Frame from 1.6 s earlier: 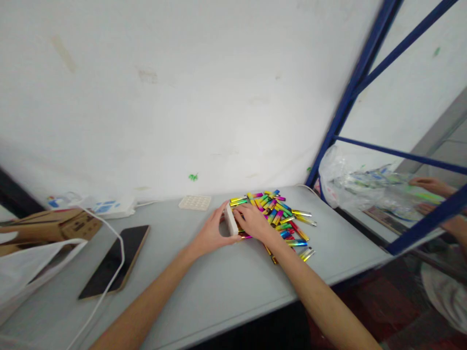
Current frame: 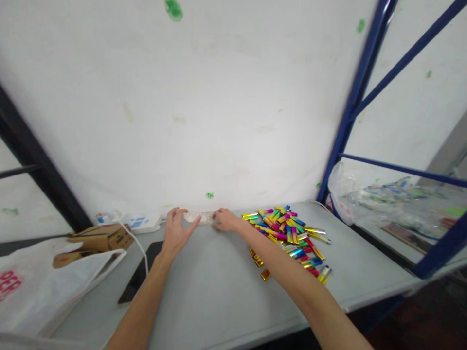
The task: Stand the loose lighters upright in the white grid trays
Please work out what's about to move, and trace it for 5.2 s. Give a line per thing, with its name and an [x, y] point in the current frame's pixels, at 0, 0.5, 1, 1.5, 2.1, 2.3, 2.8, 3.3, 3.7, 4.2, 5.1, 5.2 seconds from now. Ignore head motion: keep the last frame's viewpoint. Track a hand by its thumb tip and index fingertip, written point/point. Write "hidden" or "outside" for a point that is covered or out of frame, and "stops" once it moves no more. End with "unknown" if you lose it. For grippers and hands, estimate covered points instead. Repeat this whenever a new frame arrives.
white grid tray: [191, 217] [195, 216] [210, 217] stops
white grid tray: [209, 218] [219, 241] [240, 288] [242, 264] [243, 263] [243, 264] [244, 264] [249, 259] [239, 258] [240, 250] [241, 247] [241, 247]
magenta and gold lighter: hidden hidden hidden hidden hidden hidden [286, 215] [249, 206] [247, 214] [248, 220] [222, 235] [222, 235]
left hand: [197, 215]/[189, 211] [207, 215]/[197, 211] [216, 223]/[208, 214] [233, 233]/[232, 233] [238, 266]/[237, 249] [233, 281]/[236, 257] [234, 279]/[236, 258] [241, 277]/[241, 256] [231, 278]/[229, 258] [233, 270]/[231, 245] [230, 267]/[229, 244] [230, 266]/[229, 246]
right hand: [214, 225]/[213, 217] [222, 257]/[224, 243] [244, 311]/[231, 282] [248, 278]/[242, 259] [304, 230]/[300, 227] [298, 229]/[296, 227] [291, 221]/[289, 218] [246, 204]/[245, 213] [244, 213]/[253, 228] [243, 218]/[249, 229] [226, 239]/[231, 240] [223, 240]/[229, 239]

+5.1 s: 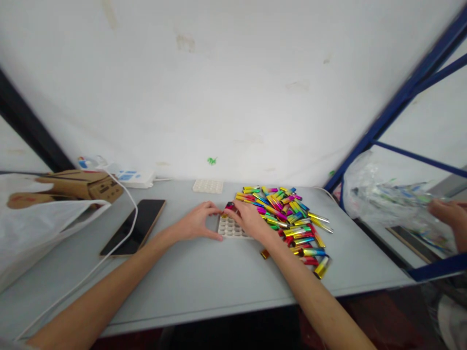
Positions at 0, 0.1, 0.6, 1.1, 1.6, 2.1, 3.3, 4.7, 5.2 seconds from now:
red and gold lighter: hidden hidden hidden hidden [277, 199] [284, 188] [267, 197] [232, 211] [232, 211]
left hand: [223, 239]/[225, 216] [223, 238]/[224, 218] [221, 235]/[221, 216] [218, 228]/[214, 216] [227, 232]/[224, 216] [228, 233]/[227, 217] [230, 235]/[227, 218] stops
right hand: [222, 211]/[227, 213] [219, 212]/[225, 211] [264, 199]/[263, 199] [275, 197]/[273, 196] [267, 201]/[270, 201] [281, 185]/[277, 184] [257, 189]/[262, 206] [229, 214]/[233, 214] [230, 214]/[239, 218]

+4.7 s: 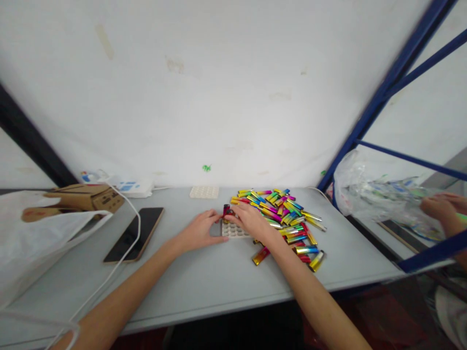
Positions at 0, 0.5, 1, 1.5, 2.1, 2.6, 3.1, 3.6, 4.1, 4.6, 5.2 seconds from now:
blue and gold lighter: hidden hidden [259, 194] [263, 189] [261, 188] [255, 196] [248, 199] [234, 215] [227, 218] stops
right hand: [226, 219]/[230, 218] [227, 218]/[236, 222] [258, 196]/[258, 196] [259, 189]/[258, 196] [252, 186]/[258, 197] [244, 191]/[252, 205] [242, 195]/[243, 206] [229, 220]/[239, 226] [220, 223]/[231, 220] [258, 195]/[257, 197] [267, 200]/[264, 197]

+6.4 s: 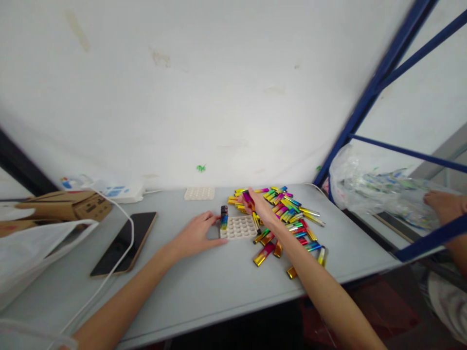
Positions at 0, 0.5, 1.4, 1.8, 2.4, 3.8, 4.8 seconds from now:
magenta and gold lighter: [248, 199] [239, 206] [226, 226] stops
blue and gold lighter: hidden hidden hidden hidden [257, 195] [249, 214] [229, 227]
right hand: [247, 186]/[247, 203] [236, 199]/[240, 209] [225, 226]/[234, 228] [245, 199]/[247, 205] [256, 198]/[254, 196] [240, 209]/[246, 219] [226, 228]/[231, 230]

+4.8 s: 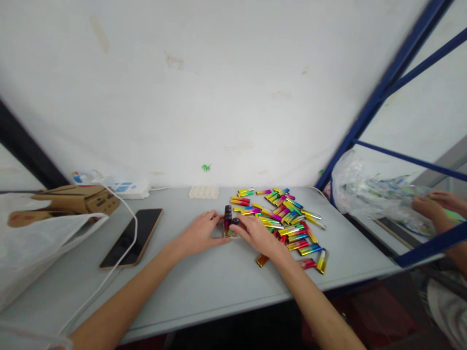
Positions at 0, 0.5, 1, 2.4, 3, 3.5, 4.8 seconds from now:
blue and gold lighter: [233, 226] [229, 227] [224, 231] stops
red and gold lighter: hidden hidden [245, 197] [246, 201] [239, 207] [229, 217] [231, 214]
left hand: [231, 238]/[224, 227] [228, 237]/[223, 227] [229, 239]/[222, 227] [226, 243]/[221, 227] [223, 244]/[218, 229] stops
right hand: [229, 227]/[233, 229] [229, 229]/[236, 234] [241, 198]/[243, 199] [238, 198]/[244, 208] [230, 206]/[235, 214] [231, 222]/[231, 223] [243, 212]/[239, 211]

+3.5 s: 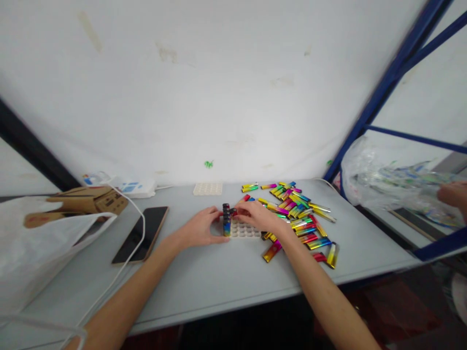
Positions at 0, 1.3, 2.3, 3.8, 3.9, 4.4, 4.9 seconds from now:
blue and gold lighter: hidden [250, 204] hidden [236, 216] stops
gold metallic lighter: hidden hidden hidden hidden hidden [250, 192] [258, 183]
right hand: [236, 217]/[236, 218] [248, 207]/[244, 206] unknown

